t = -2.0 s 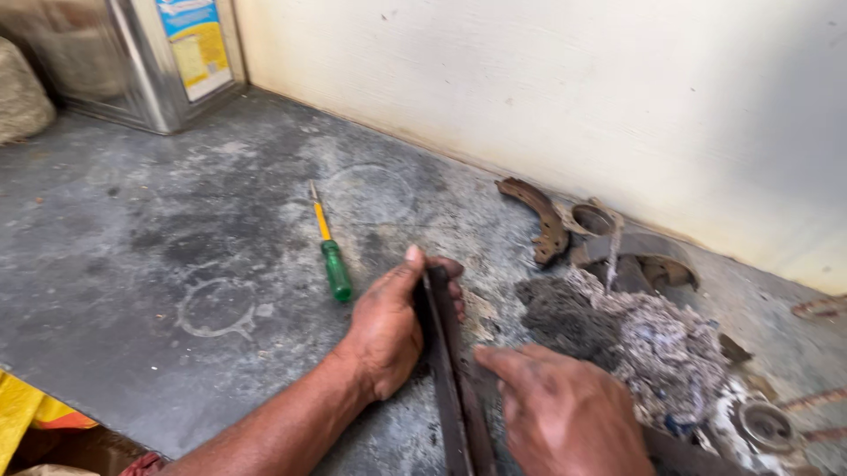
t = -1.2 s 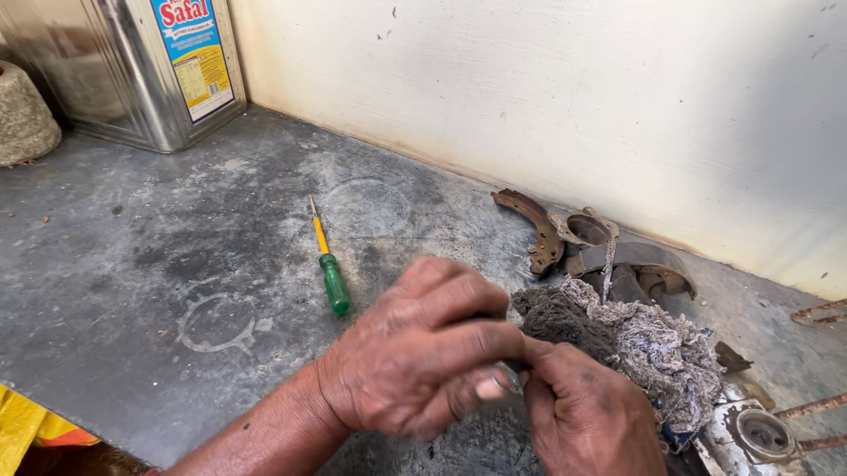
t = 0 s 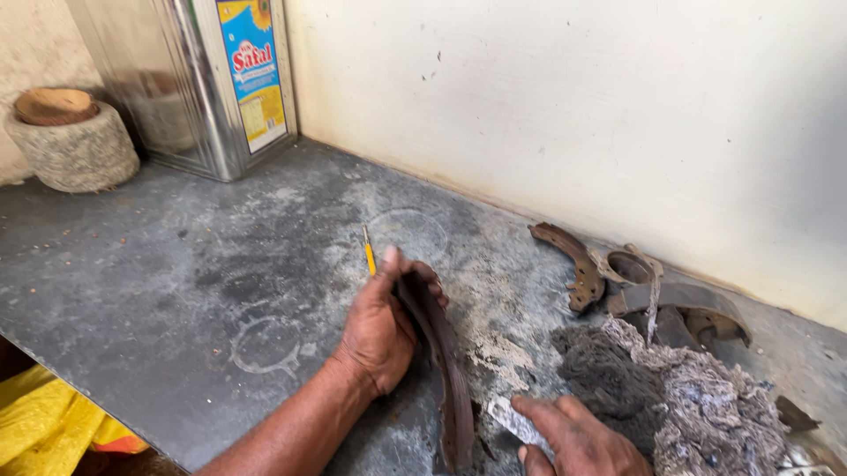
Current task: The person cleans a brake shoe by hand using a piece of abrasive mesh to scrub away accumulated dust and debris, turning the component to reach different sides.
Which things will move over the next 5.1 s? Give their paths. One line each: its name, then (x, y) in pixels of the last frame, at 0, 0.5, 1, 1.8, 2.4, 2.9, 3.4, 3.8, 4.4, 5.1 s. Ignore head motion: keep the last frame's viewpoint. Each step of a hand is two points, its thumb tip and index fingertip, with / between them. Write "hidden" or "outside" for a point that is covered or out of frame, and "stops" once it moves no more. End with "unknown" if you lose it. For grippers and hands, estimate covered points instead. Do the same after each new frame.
dark curved brake shoe: (446, 364) (444, 400) (449, 387) (433, 357) (415, 339) (430, 361) (431, 365) (434, 365) (436, 364) (442, 361)
flat metal scraper blade: (513, 420) (510, 419) (521, 413) (525, 411) (520, 405) (521, 391) (497, 393) (494, 393) (496, 397) (506, 391)
left hand: (389, 248)/(417, 275) (483, 302)/(484, 305) (443, 383)/(431, 309) (409, 358)/(402, 324) (392, 306)/(381, 273) (408, 325)/(416, 274) (419, 311)/(434, 265) (426, 307)/(438, 263) (432, 319)/(443, 267) (439, 317)/(449, 265)
right hand: (529, 450)/(524, 407) (525, 442)/(521, 402) (536, 441)/(530, 392) (533, 435)/(528, 386) (527, 435)/(527, 388) (537, 413)/(528, 395) (519, 418)/(498, 391) (515, 412)/(510, 396) (519, 421)/(512, 409) (533, 414)/(523, 394)

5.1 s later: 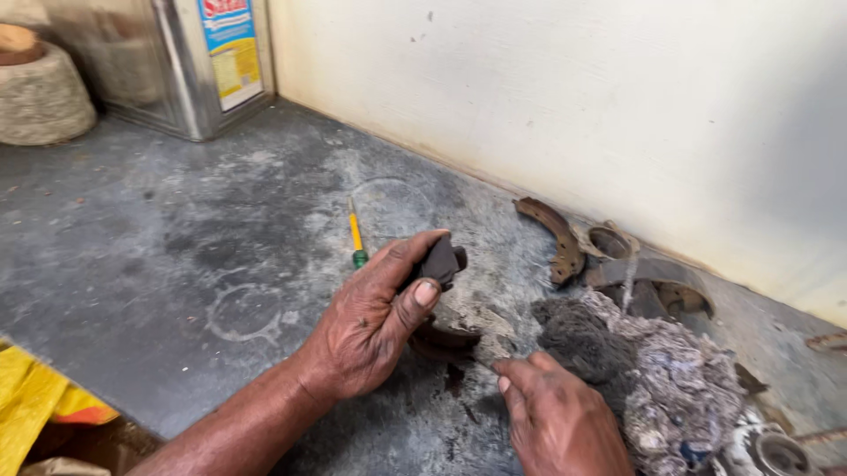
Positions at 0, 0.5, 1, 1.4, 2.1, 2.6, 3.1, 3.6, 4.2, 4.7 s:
dark curved brake shoe: (431, 333) (431, 327) (406, 323) (413, 336) (414, 341) (417, 343) (418, 345) (416, 344) (424, 348) (401, 335)
flat metal scraper blade: (487, 365) (509, 357) (485, 374) (448, 359) (497, 383) (492, 388) (479, 381) (444, 368) (465, 381) (530, 363)
left hand: (431, 288)/(440, 238) (435, 251)/(441, 217) (418, 212)/(435, 227) (440, 221)/(444, 217) (417, 225)/(419, 257) (415, 223)/(420, 256) (418, 223)/(423, 242) (424, 231)/(437, 235) (421, 233)/(435, 240) (397, 215)/(409, 210)
right hand: (514, 386)/(503, 367) (531, 381)/(517, 361) (503, 392)/(491, 370) (478, 389)/(464, 359) (525, 415)/(515, 386) (519, 432)/(494, 391) (512, 421)/(492, 388) (482, 409)/(462, 374) (501, 421)/(479, 388) (556, 410)/(545, 369)

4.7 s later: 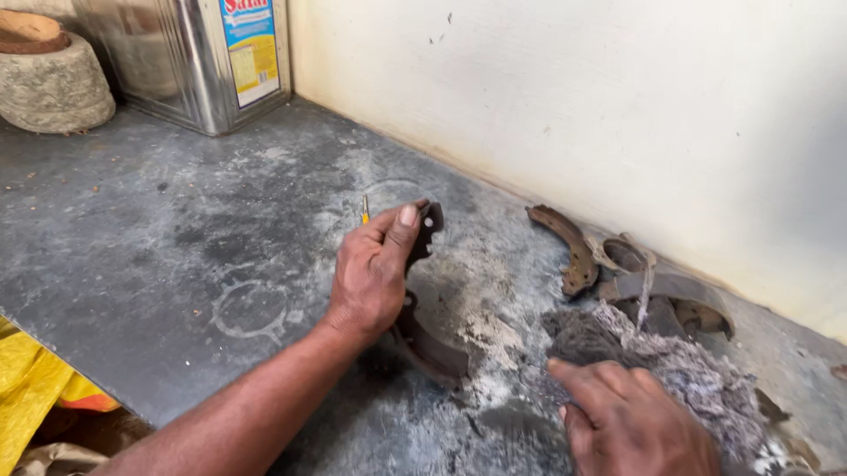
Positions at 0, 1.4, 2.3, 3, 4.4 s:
dark curved brake shoe: (413, 331) (419, 335) (423, 339) (423, 344) (427, 345)
flat metal scraper blade: (543, 366) (514, 377) (476, 364) (449, 361) (476, 375)
right hand: (568, 415)/(558, 373) (541, 398)/(533, 383) (506, 388)/(494, 372) (475, 389)/(462, 358) (504, 394)/(492, 358)

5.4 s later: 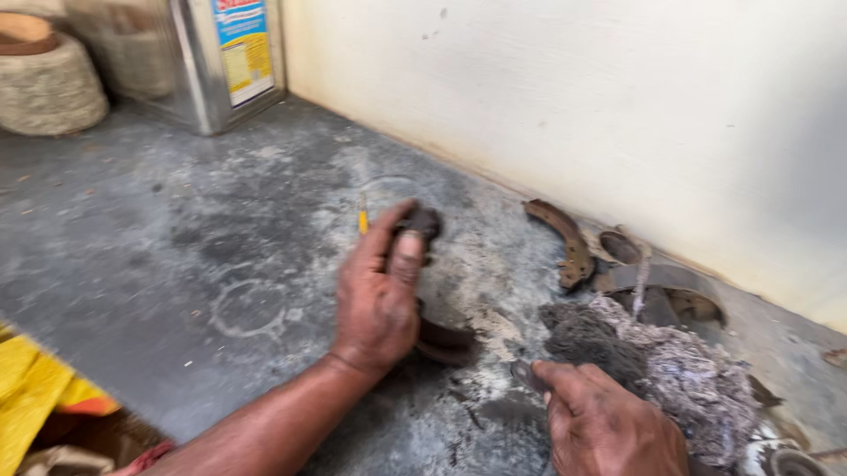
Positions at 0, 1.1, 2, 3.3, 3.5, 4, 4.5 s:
dark curved brake shoe: (430, 331) (442, 352) (443, 346) (430, 348) (438, 359) (430, 361) (447, 348)
flat metal scraper blade: (527, 376) (487, 354) hidden (527, 344) (528, 343) (516, 348) (529, 355)
left hand: (417, 237)/(417, 205) (434, 351)/(430, 304) (432, 351)/(429, 304) (376, 283)/(383, 281) (381, 288)/(383, 288) (371, 294)/(377, 299) (394, 298)/(398, 305)
right hand: (553, 403)/(540, 377) (511, 365)/(494, 343) (487, 406)/(471, 368) (537, 369)/(536, 331) (541, 370)/(537, 326) (536, 379)/(532, 340) (534, 382)/(535, 341)

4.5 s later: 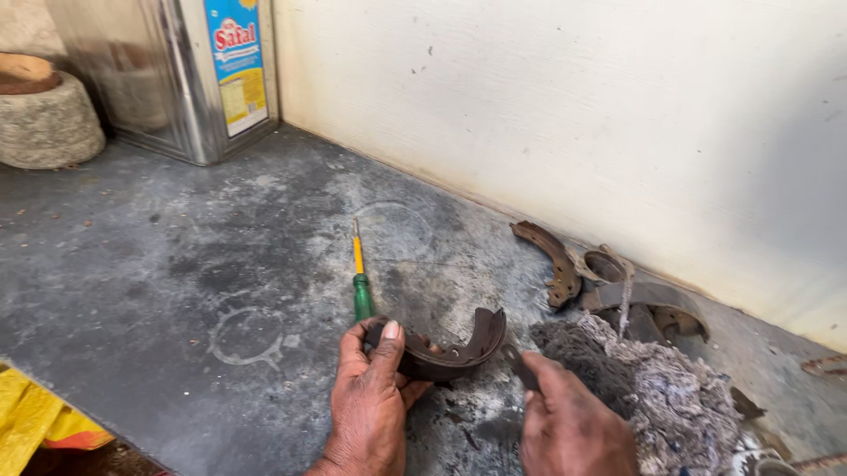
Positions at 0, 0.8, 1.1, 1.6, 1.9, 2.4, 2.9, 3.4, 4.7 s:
dark curved brake shoe: (441, 364) (472, 362) (461, 368) (450, 356) (441, 358) (438, 359) (438, 355) (438, 359) (443, 360)
flat metal scraper blade: (520, 369) (533, 375) (538, 377) (555, 381) (542, 393) (526, 408) stops
left hand: (389, 316)/(392, 323) (399, 322)/(426, 338) (391, 305)/(415, 323) (422, 293)/(423, 295) (416, 287)/(418, 291) (427, 314)/(403, 269) (424, 309)/(401, 269) (427, 312)/(408, 270) (427, 314)/(417, 269)
right hand: (526, 395)/(526, 355) (471, 406)/(463, 362) (544, 403)/(551, 357) (551, 398)/(562, 358) (537, 408)/(548, 365) (533, 433)/(539, 380) (525, 427)/(536, 383) stops

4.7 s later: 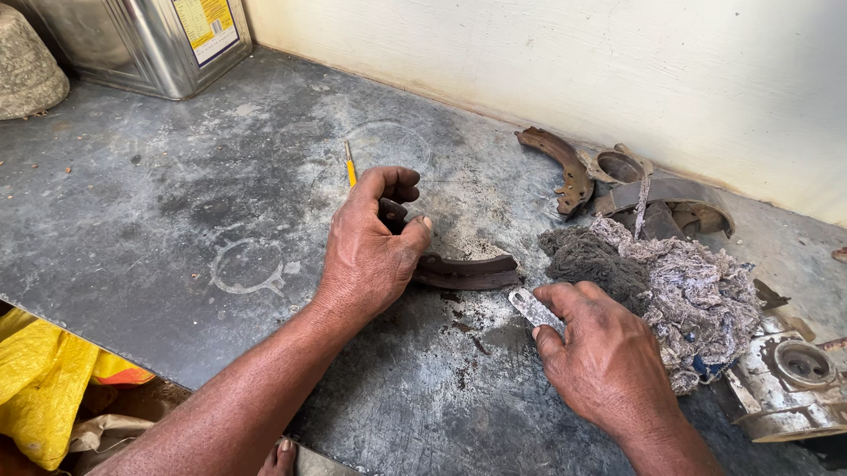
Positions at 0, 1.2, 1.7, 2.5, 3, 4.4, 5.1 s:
dark curved brake shoe: (446, 271) (435, 251) (442, 284) (438, 309) (432, 308) (436, 300) (435, 301)
flat metal scraper blade: (535, 312) (531, 326) (523, 303) (487, 262) (482, 266) (487, 259) (472, 285)
left hand: (424, 225)/(410, 178) (426, 199)/(399, 173) (453, 207)/(444, 194) (479, 232)/(470, 235) (473, 232)/(469, 242) (466, 224)/(457, 233) (464, 221)/(461, 227)
right hand: (535, 333)/(544, 293) (544, 348)/(561, 304) (547, 326)/(545, 308) (505, 297)/(496, 253) (501, 297)/(491, 255) (506, 298)/(492, 265) (499, 306)/(490, 280)

